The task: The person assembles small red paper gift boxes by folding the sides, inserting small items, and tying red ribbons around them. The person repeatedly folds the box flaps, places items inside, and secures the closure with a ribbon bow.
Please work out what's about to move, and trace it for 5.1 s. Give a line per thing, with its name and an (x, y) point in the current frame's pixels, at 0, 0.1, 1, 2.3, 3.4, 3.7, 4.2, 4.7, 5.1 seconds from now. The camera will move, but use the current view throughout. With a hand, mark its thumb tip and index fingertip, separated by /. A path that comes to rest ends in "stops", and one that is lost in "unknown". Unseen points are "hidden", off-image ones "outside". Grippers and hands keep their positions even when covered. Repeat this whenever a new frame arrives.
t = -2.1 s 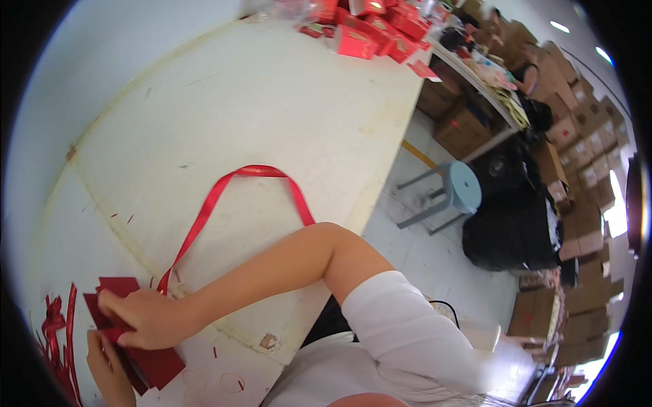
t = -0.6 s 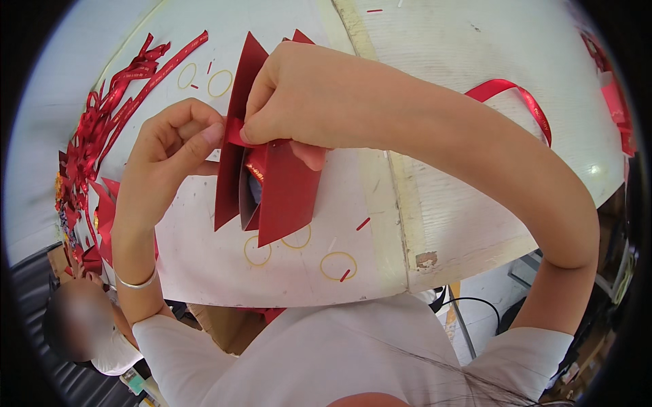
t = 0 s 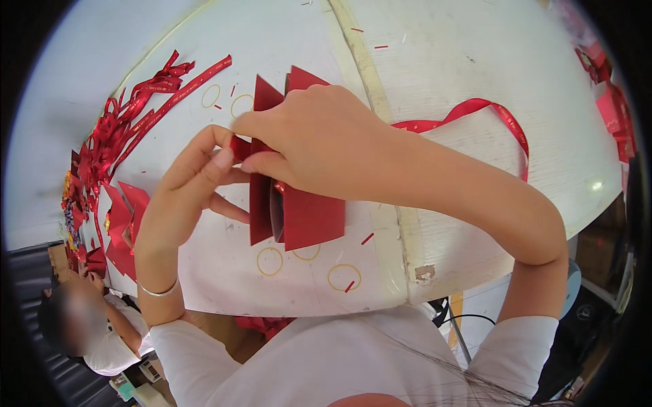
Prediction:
red paper gift box: (297, 188) (303, 191) (365, 180) (353, 133) (325, 162) (322, 161) (307, 157) (317, 157) (315, 159)
red satin ribbon with gold lettering: (464, 107) (465, 110) (445, 164) (584, 89) (300, 98) (299, 97) (287, 97) (308, 98) (311, 114)
left hand: (229, 147)/(242, 147) (239, 160)/(251, 163) (339, 181)/(330, 139) (320, 133)/(324, 76) (306, 132)/(298, 138) (303, 134)/(300, 136) (289, 124)/(283, 122) (291, 131)/(295, 124) (286, 120)/(288, 122)
right hand: (252, 165)/(248, 144) (260, 160)/(258, 149) (339, 150)/(352, 157) unknown

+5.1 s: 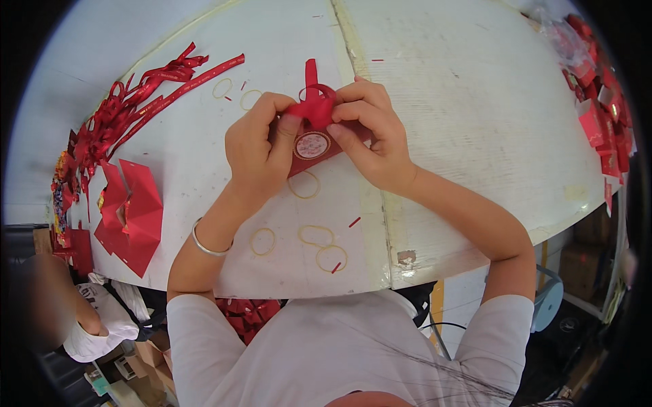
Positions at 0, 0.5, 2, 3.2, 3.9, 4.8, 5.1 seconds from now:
red satin ribbon with gold lettering: (316, 107) (313, 108) (304, 122) (304, 148) (301, 161) (319, 129) (316, 130)
left hand: (294, 111)/(296, 112) (303, 122)/(298, 121) (305, 134)/(306, 135) (296, 123)/(296, 117) (293, 148)/(294, 139) (298, 139)/(295, 130) (301, 139)/(293, 135)
right hand: (331, 127)/(334, 118) (321, 134)/(320, 123) (357, 215)/(343, 209) (327, 135)/(320, 130) (342, 134)/(338, 128) (348, 158)/(359, 153) (354, 160)/(368, 150)

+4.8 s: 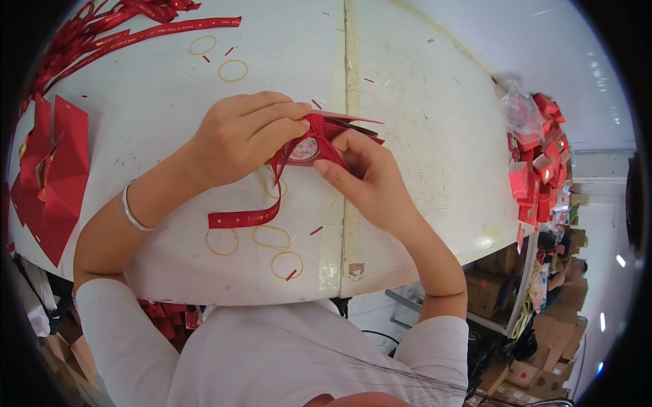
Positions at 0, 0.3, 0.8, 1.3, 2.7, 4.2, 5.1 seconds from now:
red paper gift box: (311, 144) (306, 145) (309, 132) (310, 123) (285, 126) (295, 127) (300, 127)
red satin ribbon with gold lettering: (314, 130) (319, 132) (319, 122) (311, 106) (282, 126) (295, 95) (306, 99)
left hand: (287, 134)/(292, 123) (289, 134)/(287, 129) (288, 119)/(290, 111) (277, 138)/(275, 135) (165, 190)/(174, 164) (279, 105)/(292, 91) (293, 113)/(304, 90)
right hand: (330, 167)/(343, 165) (354, 175)/(373, 170) (358, 225)/(363, 214) (338, 126)/(354, 139) (301, 103)/(324, 118) (315, 115)/(319, 114) (325, 115)/(322, 103)

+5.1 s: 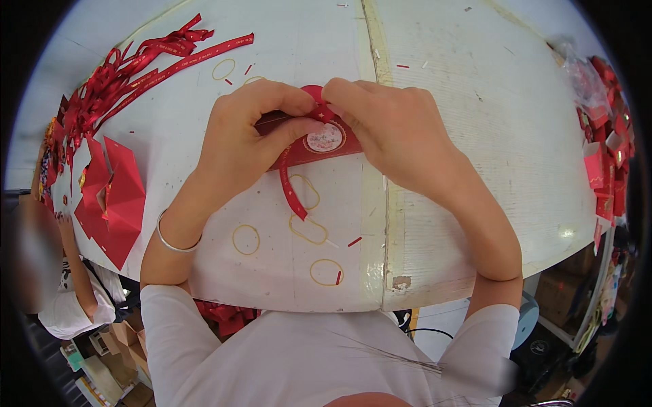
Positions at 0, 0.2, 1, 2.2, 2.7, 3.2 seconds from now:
red paper gift box: (318, 137) (321, 139) (335, 133) (323, 144) (333, 138) (331, 135)
red satin ribbon with gold lettering: (318, 107) (323, 109) (338, 105) (335, 138) (328, 125) (325, 114)
left hand: (309, 123)/(312, 98) (304, 125)/(311, 115) (320, 114)/(312, 74) (313, 133)/(326, 127) (316, 130)/(311, 107) (313, 114)/(317, 102)
right hand: (345, 119)/(337, 107) (337, 129)/(337, 100) outside (342, 107)/(332, 108) (343, 114)/(333, 113) (359, 124)/(344, 110)

